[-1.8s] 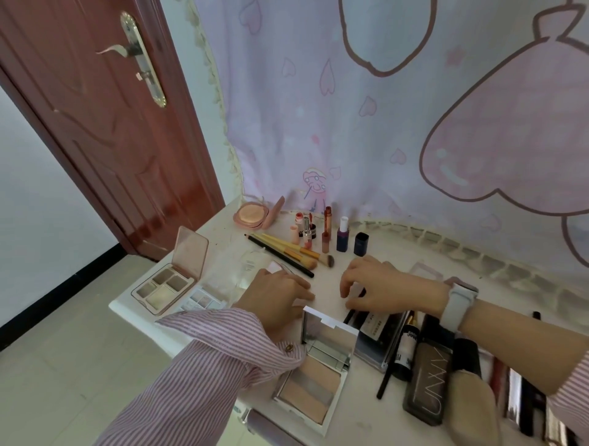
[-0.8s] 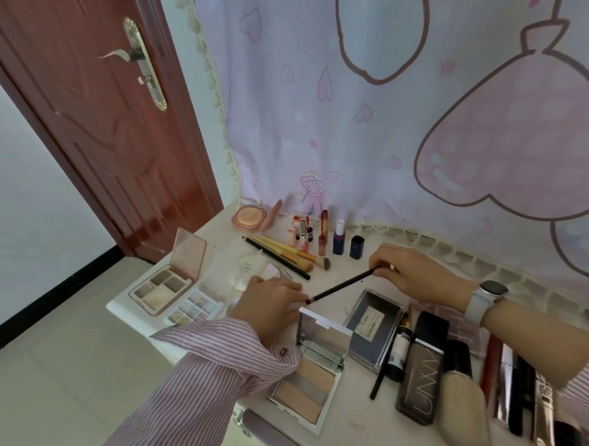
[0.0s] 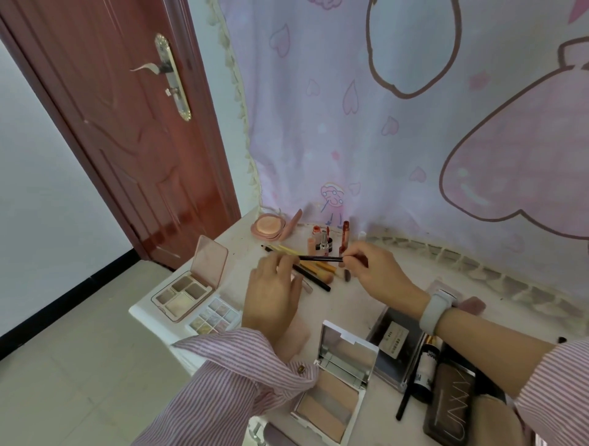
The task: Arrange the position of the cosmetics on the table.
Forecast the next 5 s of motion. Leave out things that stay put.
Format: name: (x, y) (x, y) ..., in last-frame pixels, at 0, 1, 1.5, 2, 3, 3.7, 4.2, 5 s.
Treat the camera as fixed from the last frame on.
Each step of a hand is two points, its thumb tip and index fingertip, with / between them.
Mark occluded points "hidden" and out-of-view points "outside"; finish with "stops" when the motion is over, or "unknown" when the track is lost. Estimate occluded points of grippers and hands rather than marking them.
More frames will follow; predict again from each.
black eyeliner pencil: (316, 258) (325, 262) (262, 270) (282, 279) (301, 271) (307, 276) stops
slim black eyeliner cap: (352, 259) (341, 258) (339, 293) (330, 291) hidden (332, 305) stops
black powder compact with clear case: (396, 344) (396, 344) (396, 344) (396, 344) (396, 344) (396, 344) (416, 303) (443, 431)
left hand: (299, 277)/(296, 260) (322, 256)/(332, 243) (270, 266)/(273, 259) (282, 273)/(281, 272) (307, 312)/(316, 310) (298, 310)/(306, 301) (328, 357)/(345, 347) (433, 437)/(398, 384)
right hand: (343, 257)/(340, 261) (345, 251)/(342, 254) (348, 288)/(350, 293) (339, 290)/(347, 296) (319, 275)/(324, 287) (373, 368)/(355, 313) (391, 327)/(394, 276) outside/(442, 402)

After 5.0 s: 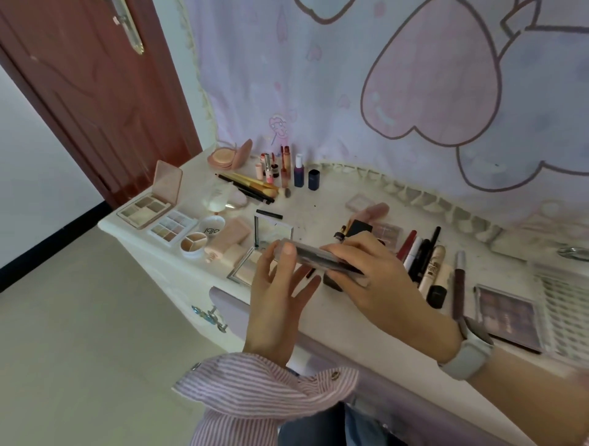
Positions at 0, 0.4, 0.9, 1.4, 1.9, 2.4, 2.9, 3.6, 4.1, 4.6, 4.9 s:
black powder compact with clear case: (315, 257) (308, 304) (306, 322) (314, 315) (320, 314) (319, 303) (319, 299) (319, 292) (321, 304) stops
brown UNNY foundation bottle: (342, 267) (342, 267) (342, 267) (342, 267) (342, 267) (342, 267) (347, 248) (367, 226) (342, 256) (328, 278) (303, 250)
square black foundation cap: (359, 230) (359, 230) (359, 230) (359, 230) (359, 230) hidden hidden (400, 202) (369, 213) (340, 255) (366, 195)
left hand: (294, 244)/(297, 242) (314, 304)/(286, 269) (307, 323)/(286, 288) (269, 307)/(290, 298) (350, 352)/(283, 288) (340, 333)/(284, 280) (339, 328)/(285, 277) (341, 327)/(285, 274) (370, 267)/(331, 225) (355, 262)/(332, 239) (333, 239)/(317, 230)
right hand: (327, 266)/(320, 245) (327, 313)/(305, 302) (323, 332)/(303, 329) (330, 277)/(318, 277) (329, 266)/(321, 263) (350, 243)/(335, 236) (357, 247)/(329, 235) (377, 212)/(382, 188) (337, 209)/(346, 212) (330, 231)/(324, 233) (368, 171)/(360, 183)

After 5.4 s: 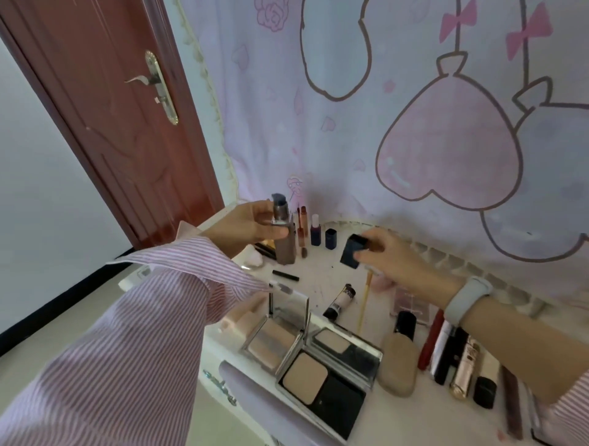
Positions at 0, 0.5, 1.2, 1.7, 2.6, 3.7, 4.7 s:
brown UNNY foundation bottle: (284, 239) (306, 253) stops
square black foundation cap: (353, 251) (326, 267) stops
white and black lip tint tube: (344, 297) (344, 297) (344, 296) (355, 312) (371, 336) (413, 251) (342, 239)
black lip tint cap with applicator: (332, 313) (332, 313) (331, 306) (326, 316) (339, 348) (284, 272) (275, 244)
left hand: (285, 235)/(292, 218) (302, 256)/(313, 241) (281, 230)/(278, 210) (343, 314)/(334, 308) (361, 341)/(354, 308) (277, 267)/(297, 269) (273, 240)/(285, 243)
right hand: (352, 251)/(352, 236) (322, 273)/(322, 253) (340, 293)/(334, 289) (360, 292)/(358, 307) (371, 310)/(367, 320) (411, 256)/(397, 251) (348, 231)/(352, 218)

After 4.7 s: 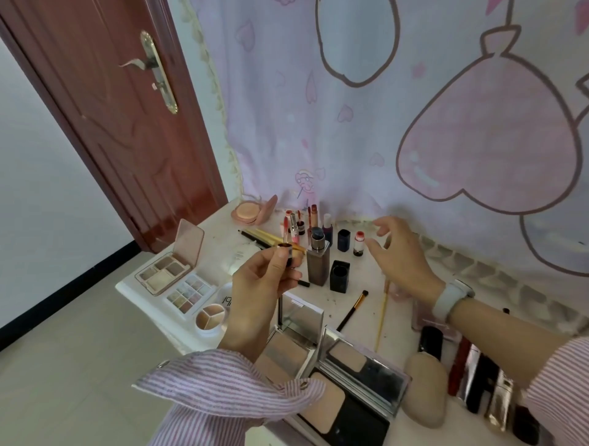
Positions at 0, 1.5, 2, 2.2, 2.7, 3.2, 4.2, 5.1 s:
black lip tint cap with applicator: (285, 255) (362, 264) stops
black and gold eyeshadow brush: (352, 311) (352, 311) (352, 311) (346, 314) (337, 258) (255, 193) (270, 244) (270, 244)
thin yellow makeup brush: (383, 315) (383, 315) (383, 315) (383, 315) (383, 315) (383, 315) (383, 315) (389, 329)
left hand: (283, 249)/(297, 252) (318, 322)/(317, 288) (317, 321)/(316, 287) (317, 320)/(316, 286) (314, 310)/(315, 283) (210, 300)/(207, 280) (216, 333)/(212, 302) (283, 385)/(266, 330)
right hand: (365, 235)/(369, 221) (360, 259)/(363, 251) (350, 308)/(337, 302) (340, 310)/(333, 307) (356, 253)/(340, 254) (245, 192)/(256, 202) (290, 216)/(275, 213) (377, 312)/(368, 310)

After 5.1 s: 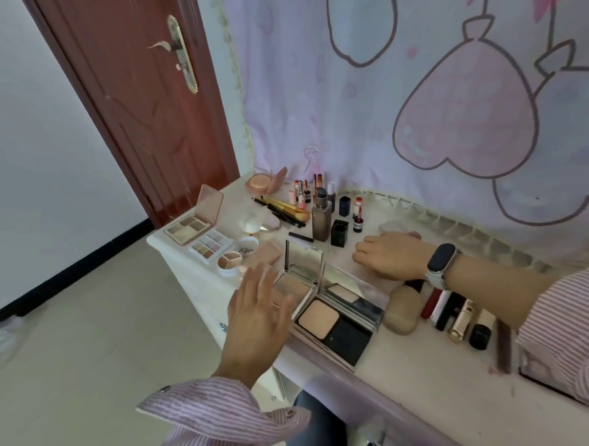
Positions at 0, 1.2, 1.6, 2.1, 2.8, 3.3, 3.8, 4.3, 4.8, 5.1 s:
thin yellow makeup brush: (377, 273) (282, 204) stops
pink lip gloss tube: (390, 245) (390, 245) (390, 245) (390, 245) (402, 233) (469, 260) (472, 253) (468, 256) (457, 266) (420, 242)
pink lip gloss cap with wand: (413, 236) (413, 236) (413, 236) (413, 236) (418, 212) (486, 248) (497, 245) (494, 250) (481, 262) (446, 236)
left hand: (290, 294)/(277, 262) (223, 283)/(210, 258) (243, 274)/(233, 249) (341, 268)/(336, 244) (377, 256)/(371, 231) (483, 263)/(474, 252) (475, 248)/(479, 245) (473, 251)/(476, 253) (465, 256)/(459, 257) (432, 237)/(422, 252)
right hand: (368, 259)/(361, 259) (271, 178)/(270, 174) (338, 176)/(325, 178) (421, 234)/(406, 224) (413, 205)/(415, 195) (492, 222)/(483, 234) (509, 217)/(491, 237) (500, 229)/(481, 229) (473, 259)/(453, 237) (441, 232)/(424, 225)

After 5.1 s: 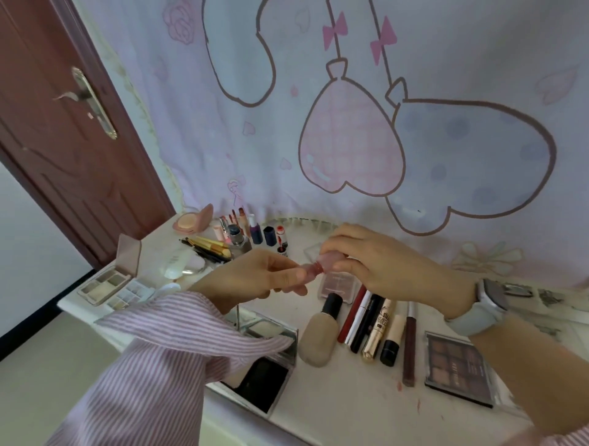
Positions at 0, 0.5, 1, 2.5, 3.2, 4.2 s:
pink lip gloss tube: (310, 270) (260, 238) (281, 246) (293, 251) stops
pink lip gloss cap with wand: (331, 261) (321, 232) (309, 231) (303, 242) stops
small clear square compact: (315, 252) (315, 252) hidden (328, 244) (296, 336) (270, 318)
left hand: (314, 266)/(316, 279) (269, 241)/(271, 245) (288, 247)/(282, 244) (285, 250)/(284, 240) (279, 340)/(297, 322) (261, 308)/(276, 303)
right hand: (327, 258)/(314, 253) (315, 227)/(314, 230) (303, 226)/(304, 230) (323, 245)/(326, 231) (300, 353)/(287, 331) (283, 280)/(269, 284)

